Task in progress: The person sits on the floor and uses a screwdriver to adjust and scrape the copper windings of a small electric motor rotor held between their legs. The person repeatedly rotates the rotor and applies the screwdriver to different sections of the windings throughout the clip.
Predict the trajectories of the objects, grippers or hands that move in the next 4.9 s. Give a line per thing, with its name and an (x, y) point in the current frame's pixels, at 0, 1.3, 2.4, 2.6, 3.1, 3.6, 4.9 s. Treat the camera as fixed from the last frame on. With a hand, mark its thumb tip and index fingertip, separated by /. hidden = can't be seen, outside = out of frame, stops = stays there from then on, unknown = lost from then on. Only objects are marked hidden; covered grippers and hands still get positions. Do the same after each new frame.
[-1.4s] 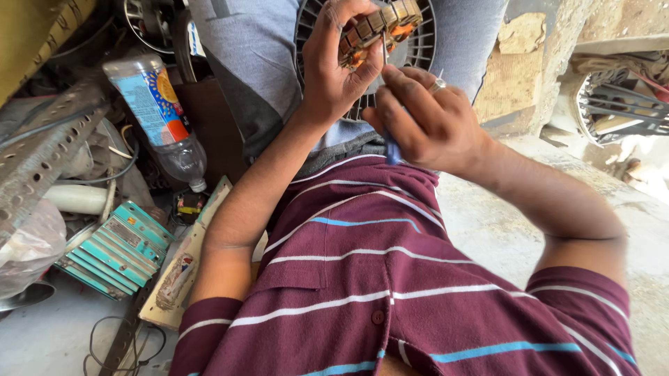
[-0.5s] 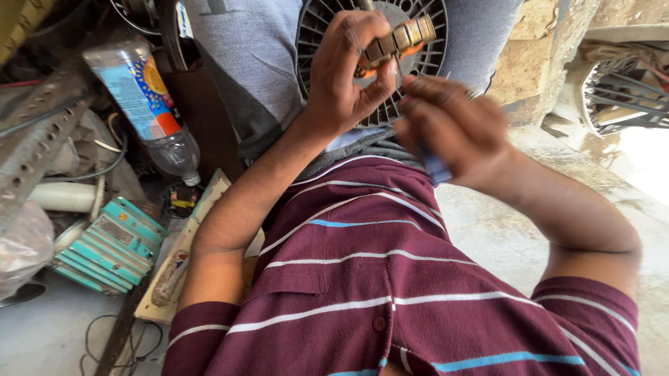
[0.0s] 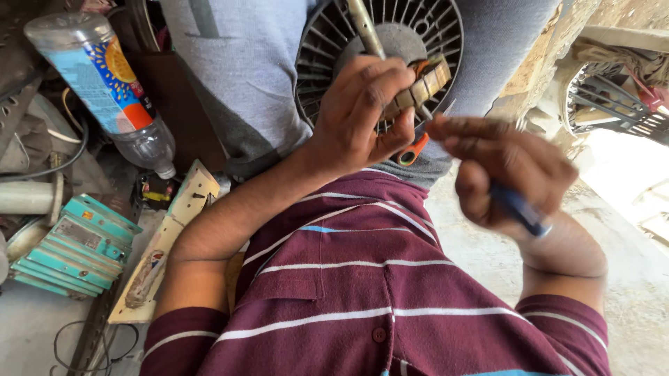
motor rotor with copper windings: (414, 90) (395, 81) (402, 84) (404, 86) (416, 92) (429, 92) (442, 81)
blue-handled screwdriver: (491, 186) (457, 205) (467, 210) (459, 217) (485, 205) (513, 173) (494, 99)
left hand: (416, 112)/(407, 73) (407, 127)/(390, 92) (414, 120)/(398, 89) (416, 125)/(400, 94) (421, 111)/(405, 75) (431, 102)/(425, 70) (441, 89)/(457, 59)
right hand: (455, 157)/(460, 146) (443, 178)/(450, 174) (452, 211)/(467, 202) (447, 216)/(459, 208) (461, 185)/(465, 169) (495, 159)/(481, 150) (521, 108)/(494, 99)

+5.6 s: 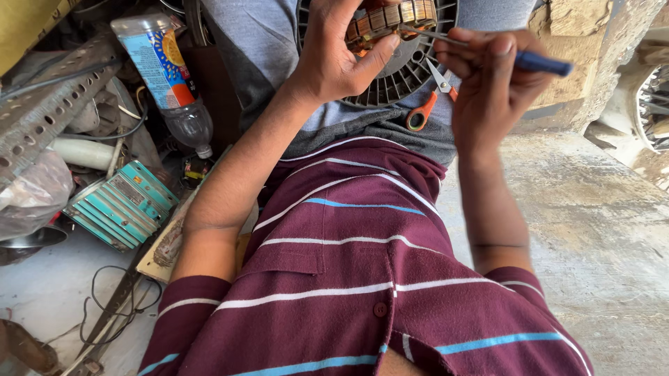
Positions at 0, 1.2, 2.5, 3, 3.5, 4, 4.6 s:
motor rotor with copper windings: (389, 21) (394, 19) outside (378, 2) (371, 9) (367, 16) (378, 27)
blue-handled screwdriver: (491, 52) (440, 102) (449, 116) (385, 40) (396, 66) (456, 66) outside
left hand: (394, 37)/outside (390, 32)/outside (384, 25)/outside (368, 34)/(360, 16) (370, 35)/(358, 16) (371, 41)/(352, 14) (399, 35)/(364, 14)
right hand: (501, 35)/(483, 40) (451, 119)/(444, 97) (422, 109)/(430, 108) (361, 27)/(386, 38) (375, 51)/(397, 66) (464, 71)/(468, 63) outside/(396, 15)

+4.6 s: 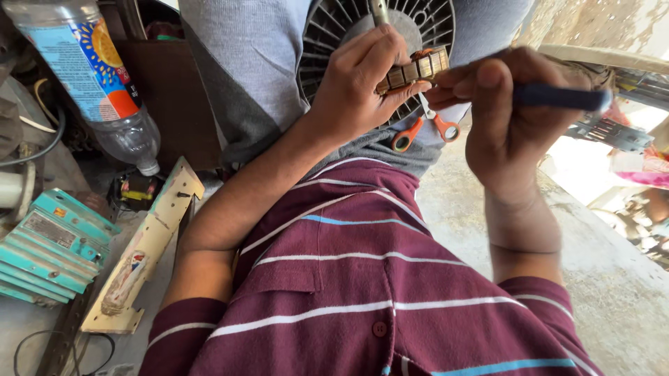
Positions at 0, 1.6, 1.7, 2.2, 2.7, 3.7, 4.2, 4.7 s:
motor rotor with copper windings: (412, 71) (414, 101) (418, 101) (421, 66) (428, 58) (417, 36) (412, 15) (410, 41)
blue-handled screwdriver: (512, 93) hidden (508, 110) (529, 112) (494, 118) (466, 156) (506, 145) (557, 72)
left hand: (431, 81)/(401, 57) (449, 95)/(449, 80) (452, 96)/(451, 79) (442, 84)/(423, 39) (443, 76)/(425, 27) (419, 65)/(405, 52) (416, 41)/(391, 44) (408, 66)/(394, 56)

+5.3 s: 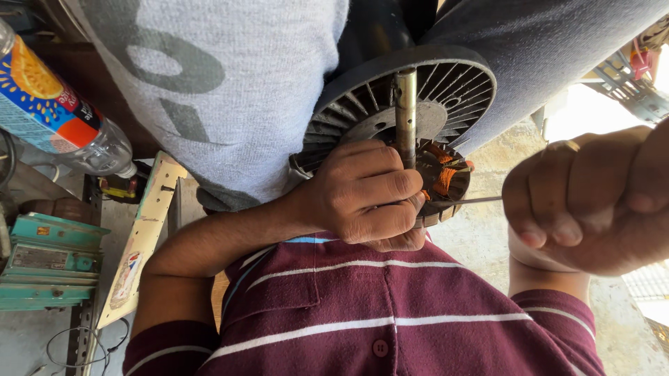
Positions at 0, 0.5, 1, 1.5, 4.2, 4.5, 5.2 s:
motor rotor with copper windings: (431, 182) (430, 185) (430, 200) (433, 216) (449, 226) stops
blue-handled screwdriver: (507, 198) (491, 218) (593, 199) (630, 229) (503, 144) (511, 173) (533, 258)
left hand: (435, 229)/(393, 213) (431, 222)/(394, 209) (434, 235)/(410, 209) (437, 226)/(424, 207) (459, 225)/(476, 224) (460, 222)/(493, 223) (465, 225)/(480, 231)
right hand: outside/(641, 210) (612, 270)/(602, 267) outside/(598, 214) outside/(604, 226) (561, 129)/(575, 123) outside outside/(649, 270)

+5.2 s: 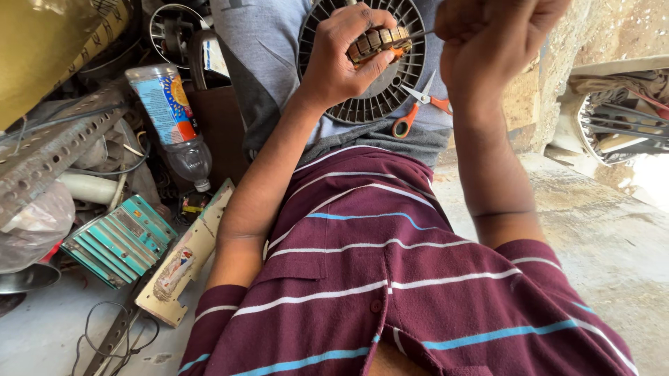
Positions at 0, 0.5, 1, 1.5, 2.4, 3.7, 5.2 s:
motor rotor with copper windings: (378, 45) (377, 58) (380, 67) (381, 68) (373, 58) (383, 55) (389, 51)
blue-handled screwdriver: (431, 32) (430, 26) (428, 21) (427, 15) (420, 56) (431, 41) (448, 95)
left hand: (394, 53)/(389, 31) (404, 24)/(402, 20) (401, 37)/(398, 35) (404, 47)/(401, 36) (387, 80)/(382, 61) (382, 69)/(365, 50) (384, 67)/(372, 40)
right hand: outside/(510, 0) outside/(433, 12) unknown

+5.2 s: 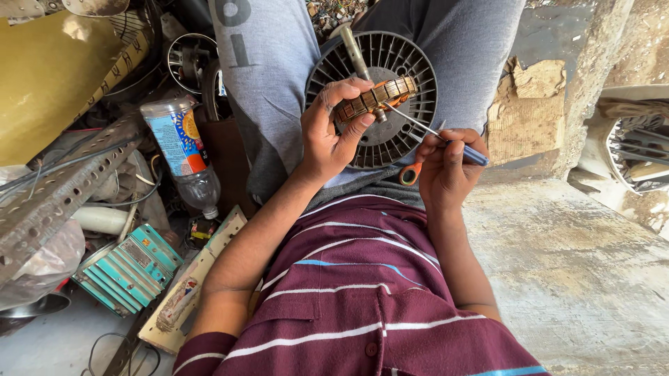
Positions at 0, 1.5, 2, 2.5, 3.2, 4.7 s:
motor rotor with copper windings: (375, 100) (345, 112) (371, 116) (375, 113) (369, 118) (369, 115)
blue-handled screwdriver: (439, 136) (389, 97) (399, 71) (407, 89) (423, 120) hidden
left hand: (371, 114)/(358, 91) (364, 109)/(356, 79) (391, 104)/(385, 98) (391, 98)/(386, 93) (399, 114)/(392, 103) (389, 105)/(387, 104)
right hand: (459, 149)/(449, 136) (361, 115)/(387, 110) unknown

